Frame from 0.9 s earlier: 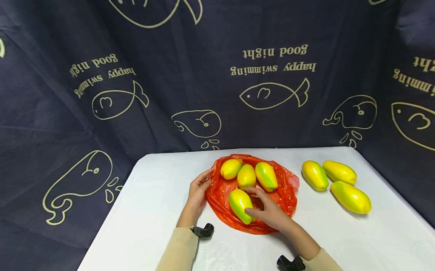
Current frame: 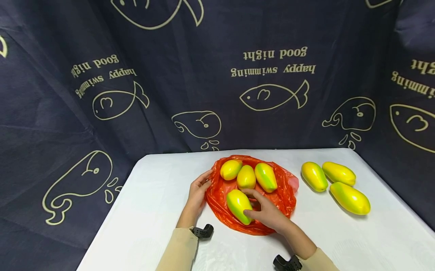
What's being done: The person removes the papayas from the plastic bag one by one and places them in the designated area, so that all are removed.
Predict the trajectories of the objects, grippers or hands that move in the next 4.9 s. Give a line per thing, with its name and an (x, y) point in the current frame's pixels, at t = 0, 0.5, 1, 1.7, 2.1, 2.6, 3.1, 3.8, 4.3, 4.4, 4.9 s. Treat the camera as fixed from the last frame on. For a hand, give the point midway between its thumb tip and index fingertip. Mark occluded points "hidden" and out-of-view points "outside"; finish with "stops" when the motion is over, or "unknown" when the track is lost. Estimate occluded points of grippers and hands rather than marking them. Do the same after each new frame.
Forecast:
large yellow-green papaya: (240, 207) (241, 207) (245, 204) (259, 198) (269, 195) (286, 191) (302, 192) (317, 197) (322, 201) (323, 202) (325, 203)
right hand: (242, 203) (244, 202) (249, 201) (265, 195) (276, 191) (293, 187) (309, 188) (325, 193) (329, 198) stops

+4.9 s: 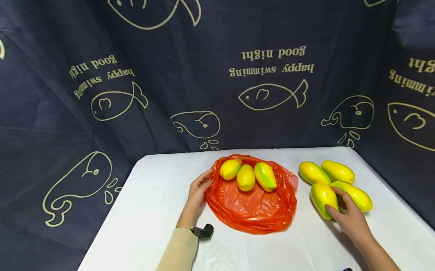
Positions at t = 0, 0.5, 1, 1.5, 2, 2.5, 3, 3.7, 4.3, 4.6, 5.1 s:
right hand: (331, 196) (332, 197) (334, 191) (328, 177) (306, 170) (294, 167) (290, 168) (284, 169) stops

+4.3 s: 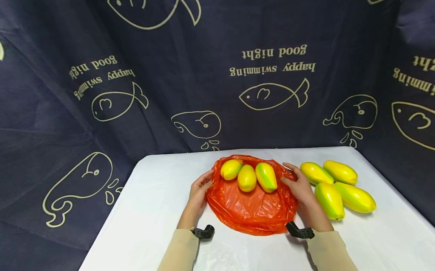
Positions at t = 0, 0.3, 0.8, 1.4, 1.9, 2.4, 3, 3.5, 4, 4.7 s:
left hand: (213, 177) (213, 176) (209, 174) (211, 166) (220, 160) (228, 160) (230, 160) (231, 162) (232, 165) (232, 168)

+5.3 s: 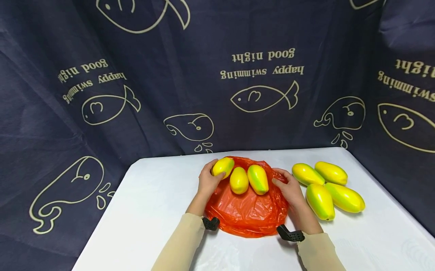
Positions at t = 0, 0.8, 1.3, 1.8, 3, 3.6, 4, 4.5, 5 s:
small yellow papaya: (223, 168) (214, 160) (201, 159) (191, 166) (185, 175) (185, 176) (189, 177) stops
left hand: (222, 167) (212, 160) (199, 160) (188, 167) (182, 175) (181, 174) (183, 173) (183, 167) (190, 161)

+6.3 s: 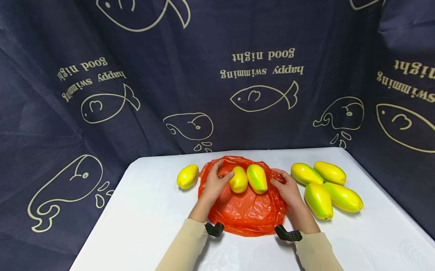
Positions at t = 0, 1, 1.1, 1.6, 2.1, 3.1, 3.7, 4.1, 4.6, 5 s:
small yellow papaya: (238, 180) (238, 180) (238, 179) (238, 179) (237, 178) (233, 174) (227, 169) (218, 165) (198, 160) (183, 161)
left hand: (229, 166) (237, 174) (238, 175) (239, 177) (237, 177) (231, 174) (225, 169) (215, 165) (195, 160) (180, 162)

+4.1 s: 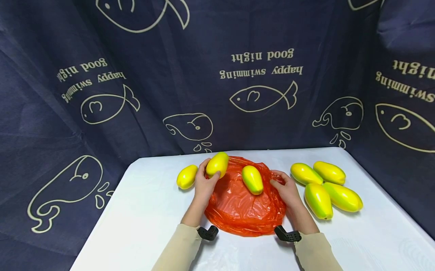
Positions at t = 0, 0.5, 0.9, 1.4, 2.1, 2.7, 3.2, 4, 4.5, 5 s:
small yellow papaya: (217, 165) (197, 160) (183, 161) (170, 166) (167, 175) (170, 178) stops
left hand: (215, 165) (194, 161) (180, 162) (168, 167) (164, 177) (167, 180) (169, 180) (165, 176) (173, 170) (199, 164)

